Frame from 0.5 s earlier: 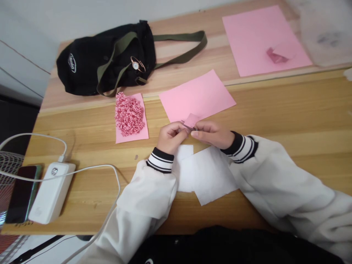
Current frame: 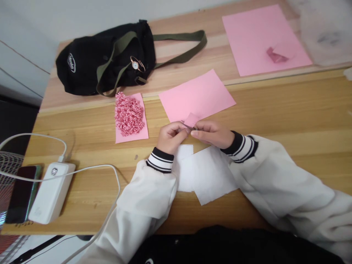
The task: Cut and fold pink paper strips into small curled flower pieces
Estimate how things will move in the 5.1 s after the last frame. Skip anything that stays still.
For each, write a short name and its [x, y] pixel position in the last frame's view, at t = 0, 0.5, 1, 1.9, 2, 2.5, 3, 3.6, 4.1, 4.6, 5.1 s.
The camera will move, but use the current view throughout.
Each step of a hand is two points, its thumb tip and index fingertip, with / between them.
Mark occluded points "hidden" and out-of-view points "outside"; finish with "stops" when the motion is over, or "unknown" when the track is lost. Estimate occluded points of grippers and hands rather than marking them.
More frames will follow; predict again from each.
right hand: [190, 132]/[202, 137] [190, 132]/[195, 138] [191, 131]/[200, 137] [190, 132]/[197, 137] [190, 132]/[197, 137] [190, 132]/[191, 136] [190, 132]/[194, 137] [190, 132]/[195, 137] [189, 133]/[197, 138] [189, 134]/[197, 139] [190, 134]/[194, 139]

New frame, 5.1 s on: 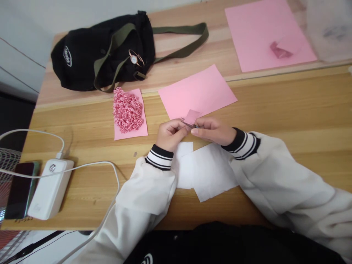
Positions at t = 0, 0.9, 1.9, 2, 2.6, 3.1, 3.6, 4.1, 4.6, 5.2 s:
small pink paper piece: [191, 118] [191, 117] [191, 118] [191, 117] [190, 118] [184, 116] [189, 120] [191, 123] [192, 125] [193, 131]
blue-handled thread snips: [195, 127] [195, 127] [195, 126] [195, 126] [195, 127] [196, 124] [207, 114] [207, 115] [206, 117] [203, 120]
left hand: [194, 127]/[189, 134] [193, 127]/[189, 133] [192, 128]/[189, 133] [192, 127]/[189, 133] [190, 126]/[188, 133] [182, 120]/[183, 125] [191, 125]/[190, 130] [191, 125]/[190, 132] [192, 123]/[187, 133] [194, 129]/[187, 139]
right hand: [190, 131]/[194, 136] [190, 131]/[200, 135] [190, 130]/[201, 136] [190, 130]/[202, 135] [190, 131]/[192, 136] [191, 127]/[198, 133] [195, 116]/[197, 116] [195, 119]/[199, 119] [194, 123]/[199, 121] [191, 124]/[197, 126]

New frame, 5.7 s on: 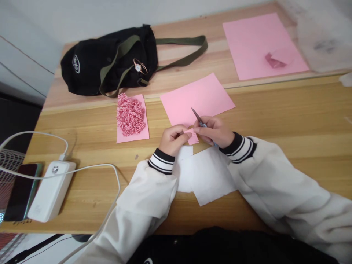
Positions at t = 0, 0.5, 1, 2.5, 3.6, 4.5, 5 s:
small pink paper piece: [192, 136] [188, 130] [188, 130] [188, 128] [188, 129] [188, 129] [187, 126]
left hand: [192, 133]/[189, 140] [186, 127]/[186, 133] [189, 126]/[186, 133] [192, 131]/[186, 131] [188, 128]/[185, 131] [189, 130]/[186, 130] [190, 130]/[185, 128]
right hand: [192, 130]/[197, 131] [193, 126]/[196, 130] [192, 133]/[195, 132] [192, 132]/[194, 131] [192, 132]/[193, 131] [192, 132]/[193, 131] [195, 123]/[198, 126]

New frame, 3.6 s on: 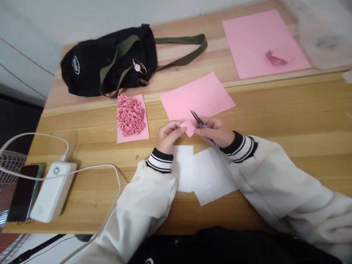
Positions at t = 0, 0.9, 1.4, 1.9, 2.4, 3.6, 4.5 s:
blue-handled thread snips: [202, 125] [203, 126] [207, 121] [204, 123] [205, 123] [199, 132] [199, 132]
left hand: [188, 128]/[185, 130] [188, 129]/[185, 129] [190, 130]/[185, 127] [194, 131]/[190, 130] [196, 129]/[189, 133] [186, 125]/[182, 131] [189, 127]/[183, 136]
right hand: [192, 131]/[193, 130] [192, 131]/[193, 130] [195, 122]/[197, 125] [193, 128]/[197, 129] [193, 127]/[198, 128] [192, 127]/[193, 139] [195, 120]/[191, 140]

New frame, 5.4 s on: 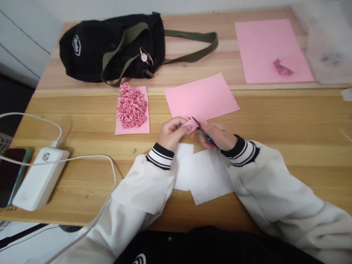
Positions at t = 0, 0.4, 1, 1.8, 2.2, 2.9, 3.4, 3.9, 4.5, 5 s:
small pink paper piece: [190, 125] [191, 126] [191, 125] [191, 126] [191, 126] [191, 127] [189, 123] [189, 121] stops
blue-handled thread snips: [203, 132] [203, 131] [203, 131] [202, 132] [202, 132] [202, 132] [203, 131] [206, 128] [211, 122] [210, 123]
left hand: [194, 125]/[189, 133] [195, 126]/[188, 134] [195, 126]/[187, 134] [196, 125]/[187, 134] [195, 126]/[188, 133] [193, 126]/[188, 133] [192, 123]/[186, 130] [190, 119]/[187, 125] [190, 121]/[186, 124] [192, 123]/[187, 122]
right hand: [200, 119]/[193, 139] [201, 119]/[194, 138] [201, 119]/[195, 138] [199, 120]/[198, 137] [200, 120]/[198, 138] [198, 120]/[200, 137] [200, 119]/[199, 137] [203, 116]/[195, 129] [213, 105]/[199, 121] [213, 104]/[198, 121]

